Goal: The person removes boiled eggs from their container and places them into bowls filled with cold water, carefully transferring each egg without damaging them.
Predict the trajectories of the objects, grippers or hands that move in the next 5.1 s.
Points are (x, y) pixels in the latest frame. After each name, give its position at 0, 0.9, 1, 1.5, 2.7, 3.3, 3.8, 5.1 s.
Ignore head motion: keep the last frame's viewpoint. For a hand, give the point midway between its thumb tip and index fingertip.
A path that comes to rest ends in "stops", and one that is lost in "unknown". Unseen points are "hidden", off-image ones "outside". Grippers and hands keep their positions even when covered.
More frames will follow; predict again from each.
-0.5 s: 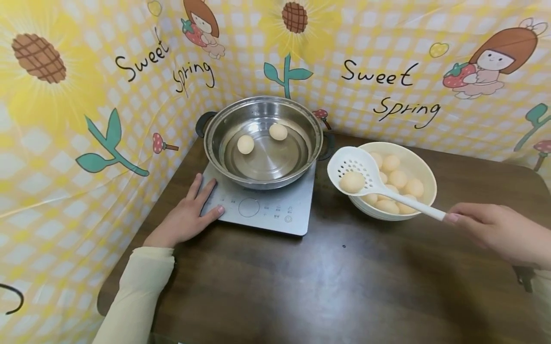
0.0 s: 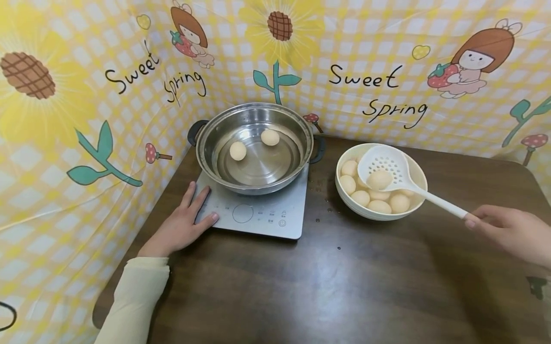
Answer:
white slotted spoon: (408, 183) (418, 150) (417, 150) (407, 175) (351, 140) (294, 144) (270, 135) (268, 171)
pale boiled egg: (238, 151) (238, 151) (238, 151) (238, 151) (238, 151) (238, 151) (238, 151) (244, 181)
right hand: (452, 220) (461, 198) (462, 199) (452, 216) (394, 185) (334, 180) (311, 165) (319, 193)

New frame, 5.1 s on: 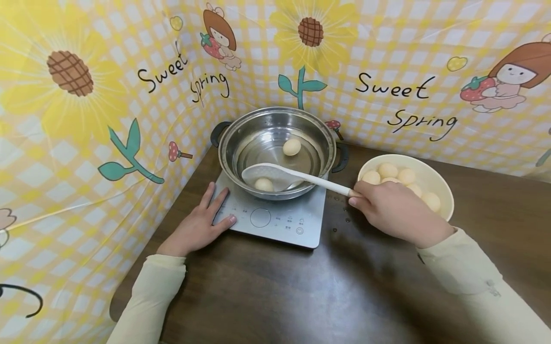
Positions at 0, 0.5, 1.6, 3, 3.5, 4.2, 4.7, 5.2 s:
white slotted spoon: (292, 176) (296, 175) (304, 170) (440, 180) (457, 173) (482, 162) (393, 148) (320, 132)
pale boiled egg: (263, 184) (268, 182) (279, 171) (412, 171) hidden hidden hidden hidden
right hand: (344, 202) (347, 195) (361, 192) (496, 221) unknown

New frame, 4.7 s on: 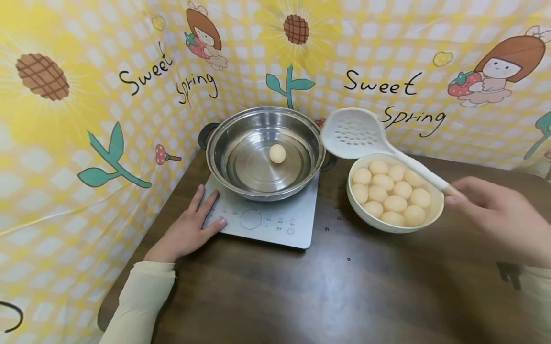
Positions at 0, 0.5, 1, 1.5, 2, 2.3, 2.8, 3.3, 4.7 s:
white slotted spoon: (381, 146) (308, 132) (303, 144) (296, 172) (292, 175) (289, 175) (300, 170) (364, 167) (449, 175)
pale boiled egg: (277, 154) (277, 154) (275, 164) (273, 188) (265, 186) (261, 185) (268, 172) (333, 163) (399, 185)
right hand: (432, 197) (347, 163) (342, 169) (347, 188) (347, 191) (343, 188) (358, 188) (425, 191) (504, 237)

